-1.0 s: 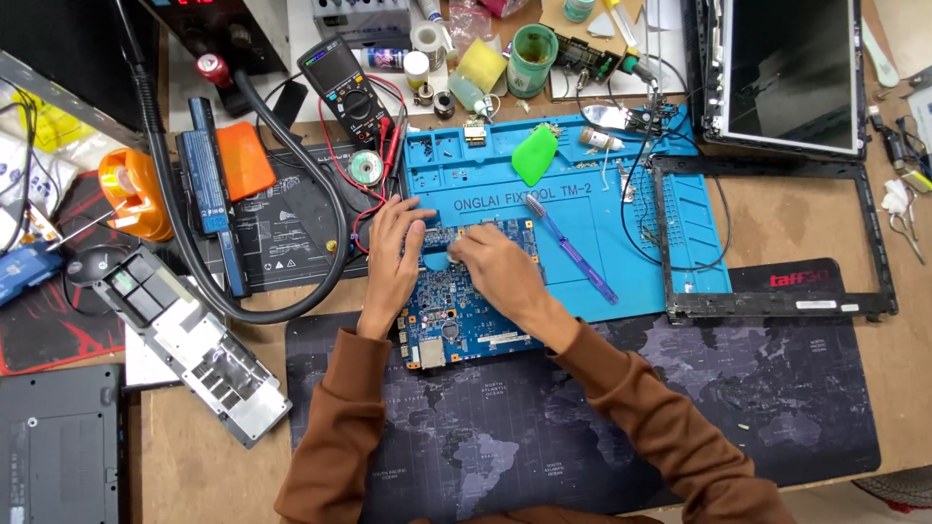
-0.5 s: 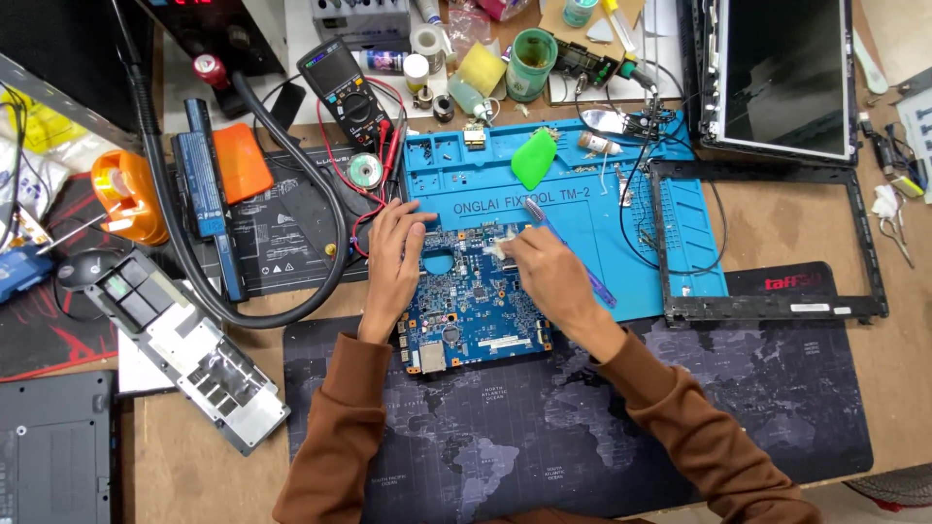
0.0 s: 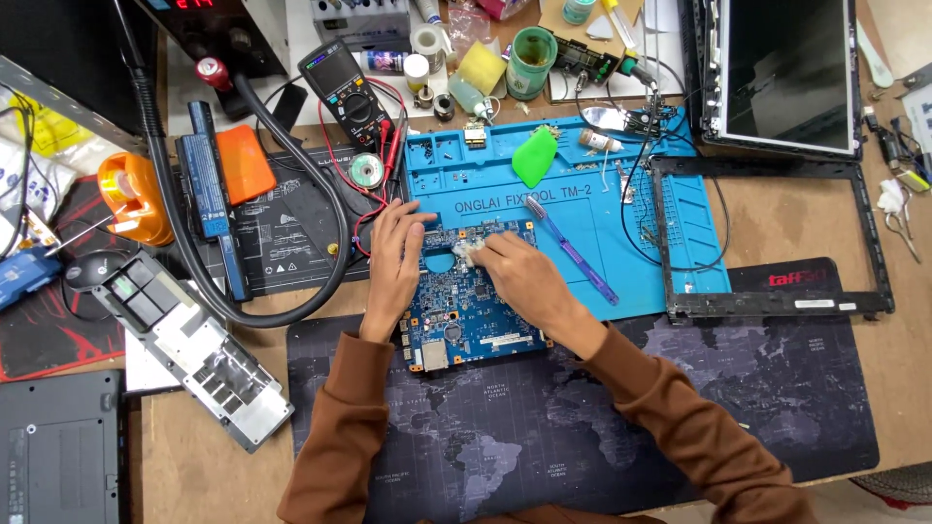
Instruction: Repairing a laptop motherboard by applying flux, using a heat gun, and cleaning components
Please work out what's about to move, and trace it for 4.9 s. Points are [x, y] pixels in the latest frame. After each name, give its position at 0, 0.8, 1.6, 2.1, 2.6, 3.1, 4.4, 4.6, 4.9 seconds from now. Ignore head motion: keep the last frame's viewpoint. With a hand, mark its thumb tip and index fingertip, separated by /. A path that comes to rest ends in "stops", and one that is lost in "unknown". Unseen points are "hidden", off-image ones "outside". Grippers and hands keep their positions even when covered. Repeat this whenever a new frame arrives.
white tissue wad: [467, 252] [463, 248] [456, 258] [482, 247] [464, 227] [504, 234] [548, 188] [561, 185] [561, 185]
purple toothbrush: [572, 252] [572, 252] [572, 252] [572, 252] [572, 252] [572, 252] [572, 252] [572, 252] [579, 234]
right hand: [483, 256]/[480, 261] [471, 250]/[469, 253] [467, 254]/[466, 261] [497, 245]/[493, 252] [478, 222]/[471, 223] [507, 249]/[507, 242] [565, 193]/[558, 190] [560, 213]/[564, 206] [567, 232]/[567, 211]

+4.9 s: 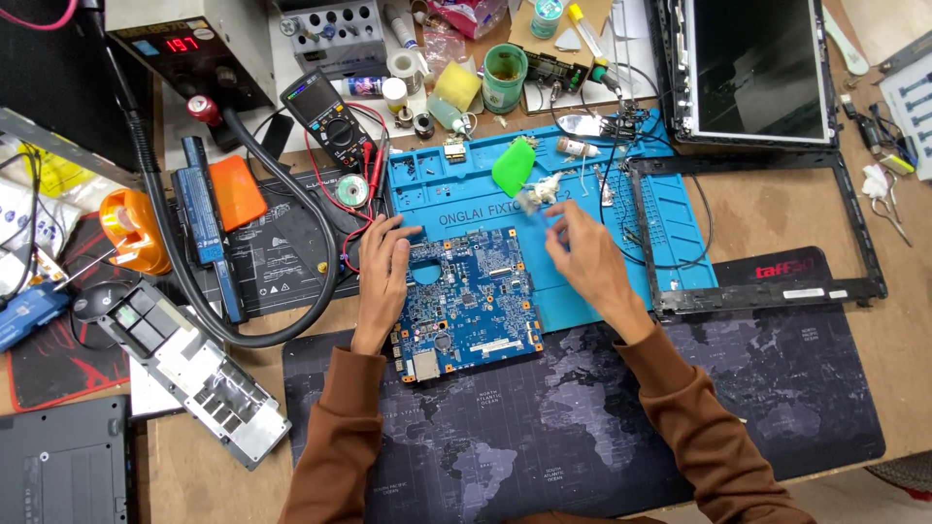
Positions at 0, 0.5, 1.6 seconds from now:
blue laptop motherboard: [463, 304] [463, 304] [416, 311]
purple toothbrush: [556, 239] [559, 202] [557, 236]
left hand: [401, 239]/[421, 228] [392, 238]/[407, 228] [352, 325]/[339, 295]
right hand: [548, 238]/[546, 217] [536, 224]/[534, 213] [475, 251]/[465, 226]

